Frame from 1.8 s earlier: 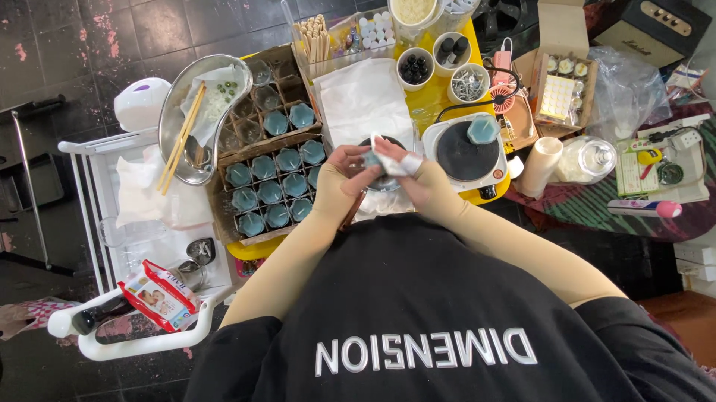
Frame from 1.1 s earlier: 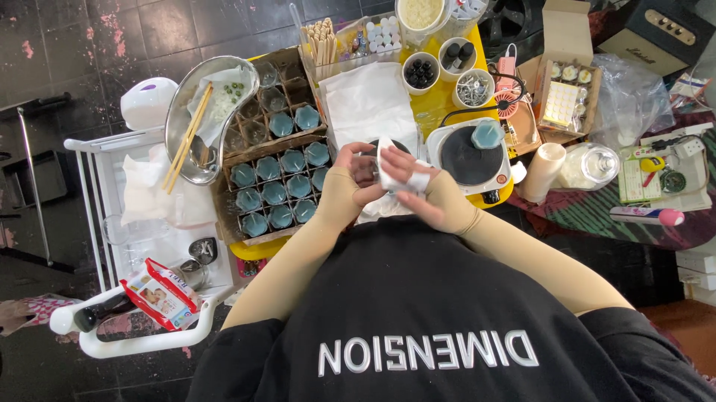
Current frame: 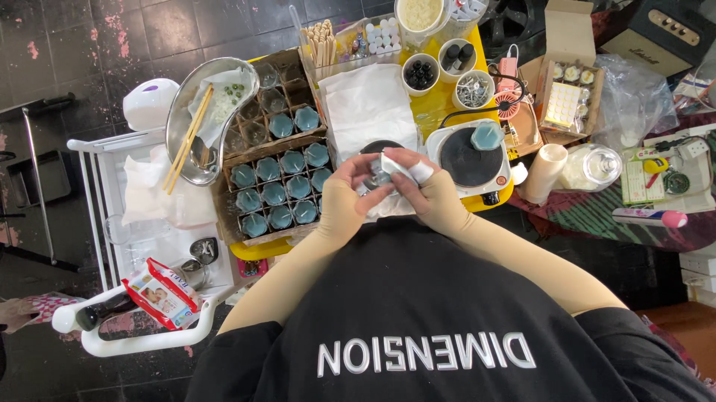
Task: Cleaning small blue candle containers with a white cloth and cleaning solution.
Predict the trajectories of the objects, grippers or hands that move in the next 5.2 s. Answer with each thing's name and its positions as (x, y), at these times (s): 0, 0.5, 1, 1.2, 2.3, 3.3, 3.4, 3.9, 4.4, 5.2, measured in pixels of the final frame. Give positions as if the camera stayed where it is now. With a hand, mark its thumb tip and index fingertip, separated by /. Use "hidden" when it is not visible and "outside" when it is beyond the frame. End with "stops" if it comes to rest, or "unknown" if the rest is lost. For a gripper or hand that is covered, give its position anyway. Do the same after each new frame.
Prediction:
white cloth: (396, 171) (435, 197) (480, 215) (487, 219) (455, 215) (423, 198) (423, 190) (380, 162) (403, 171) (384, 179)
blue hexagonal candle jar: (379, 175) (385, 162) (462, 150) (470, 147) (461, 149) stops
blue hexagonal candle jar: (307, 118) (307, 118) (307, 118) (307, 118) hidden (353, 161) (358, 164) (372, 170) (370, 171) (366, 175)
left hand: (391, 189)/(378, 159) (385, 171)/(376, 148) (459, 170)/(462, 120) (465, 167)/(467, 116) (322, 122)/(289, 109) (339, 157)/(358, 149) (346, 159)/(361, 146) (373, 164)/(378, 153) (358, 160)/(377, 161) (359, 159)/(385, 159)
right hand: (396, 178)/(388, 156) (436, 197)/(425, 186) (480, 215)/(487, 207) (485, 217)/(490, 210) (457, 218)/(459, 211) (432, 192)/(422, 178) (425, 185)/(415, 175) (383, 182)/(371, 153) (410, 184)/(390, 164) (401, 197)/(374, 177)

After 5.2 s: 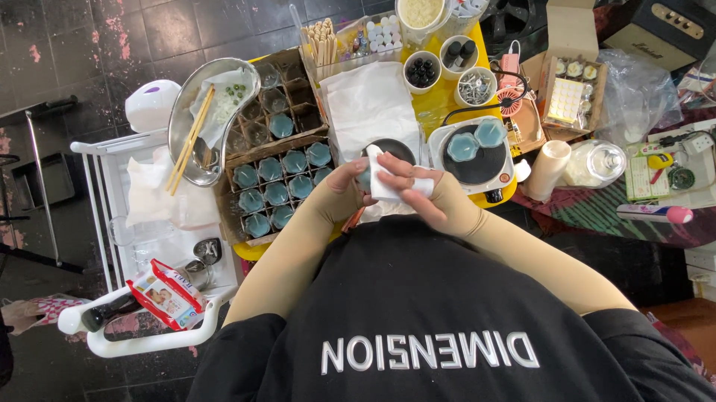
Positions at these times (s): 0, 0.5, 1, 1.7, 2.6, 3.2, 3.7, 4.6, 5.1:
white cloth: (386, 179) (387, 168) (409, 160) (386, 167) (405, 184) (449, 199) (534, 221) (523, 218) (437, 207)
blue hexagonal candle jar: (368, 175) (373, 174) (378, 176) (381, 175) (399, 189) (405, 181) (503, 167) (499, 156) (497, 154)
left hand: (361, 160)/(386, 159) (367, 161)/(386, 156) (364, 167)/(385, 162) (375, 169)/(378, 158) (389, 201)/(401, 176) (408, 197)/(402, 162) (492, 184)/(535, 149) (490, 179)/(527, 139) (311, 145)/(304, 130)
right hand: (404, 197)/(376, 177) (402, 186)/(383, 170) (419, 167)/(403, 149) (401, 176)/(384, 161) (402, 162)/(393, 182) (449, 175)/(443, 204) (531, 219)/(516, 220) (523, 214)/(514, 208) (440, 202)/(422, 196)

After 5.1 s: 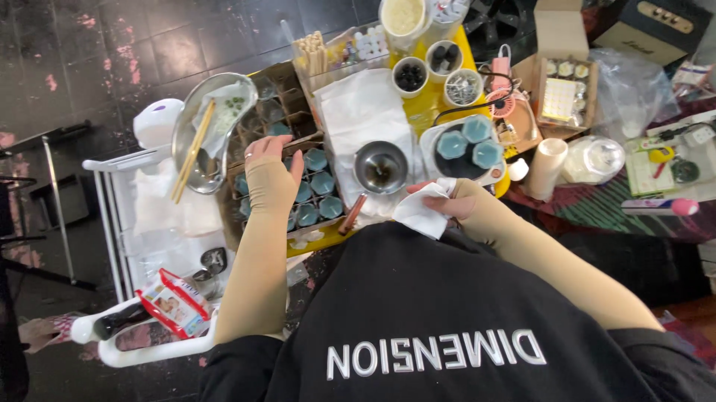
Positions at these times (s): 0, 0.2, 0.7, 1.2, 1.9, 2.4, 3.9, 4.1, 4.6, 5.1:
white cloth: (423, 209) (395, 209) (399, 208) (401, 205) (399, 191) (398, 193) (384, 168) (396, 179) (386, 170) (394, 162)
blue hexagonal candle jar: (277, 131) (277, 131) hidden hidden (280, 131) (347, 168) (359, 154) (361, 159) (367, 163) (360, 161)
left hand: (300, 154)/(293, 139) (283, 142)/(266, 129) (290, 142)/(258, 121) (293, 140)/(258, 123) (282, 139)/(258, 131) (329, 160)/(349, 159) (365, 169)/(350, 144) (349, 154)/(350, 147) (350, 155)/(369, 156) (341, 151)/(359, 155)
right hand: (424, 203)/(409, 199) (398, 205)/(387, 206) (399, 205)/(386, 195) (402, 200)/(390, 192) (401, 183)/(385, 178) (400, 186)/(384, 181) (381, 170)/(381, 173) (395, 184)/(385, 166) (387, 173)/(377, 148) (407, 167)/(397, 155)

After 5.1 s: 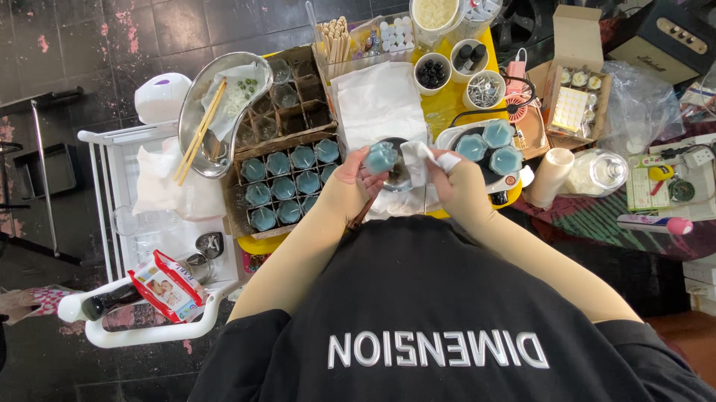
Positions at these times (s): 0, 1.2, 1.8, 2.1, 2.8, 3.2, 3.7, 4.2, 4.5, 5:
white cloth: (417, 161) (398, 161) (396, 160) (410, 183) (569, 181) (578, 179) (561, 177) (561, 159) (536, 130) (534, 146)
blue hexagonal candle jar: (380, 157) (380, 163) (390, 167) (385, 164) (484, 183) (481, 173) (483, 170) (477, 169) stops
left hand: (362, 146)/(380, 151) (368, 154)/(381, 155) (391, 183)/(378, 155) (388, 183)/(382, 161) (476, 195)/(505, 163) (473, 189)/(509, 150) (475, 189)/(516, 144) (476, 196)/(494, 117) (481, 196)/(475, 114) (474, 191)/(481, 116)
right hand: (430, 168)/(421, 154) (420, 172)/(404, 149) (404, 158)/(406, 180) (405, 182)/(404, 199) (577, 177)/(576, 164) (588, 173)/(583, 161) (568, 171)/(563, 162) (581, 142)/(562, 139) (549, 110)/(513, 107) (554, 126)/(523, 134)

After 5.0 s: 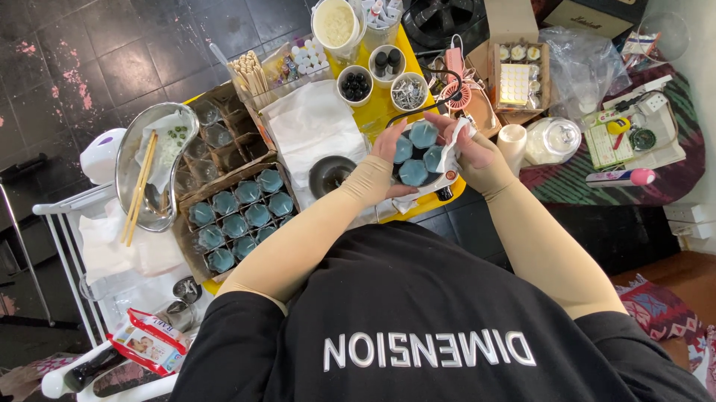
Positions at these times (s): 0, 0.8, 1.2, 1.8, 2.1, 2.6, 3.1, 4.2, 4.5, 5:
white cloth: (453, 145) (455, 156) (375, 178) (376, 201) (378, 201) (359, 206) (364, 183) (371, 222) (369, 225) (377, 218)
blue hexagonal candle jar: (268, 181) (268, 181) (268, 181) (270, 185) (265, 184) (282, 197) (322, 194) (328, 198) (319, 190) (316, 183)
left hand: (415, 195)/(402, 123) (335, 172)/(309, 141) (277, 193)/(246, 177) (283, 194)/(255, 184) (278, 191)/(252, 182) (262, 199)/(279, 185) (321, 202)/(313, 169) (340, 213)/(325, 183) (329, 201)/(314, 178) (320, 185)/(314, 173)
right hand: (465, 125)/(443, 134) (456, 140)/(450, 136) (368, 175)/(367, 170) (370, 192)/(365, 188) (373, 193)/(370, 189) (358, 191)/(361, 197) (366, 174)/(364, 162) (366, 211)/(365, 210) (367, 222)/(373, 221) (380, 216)/(356, 183)

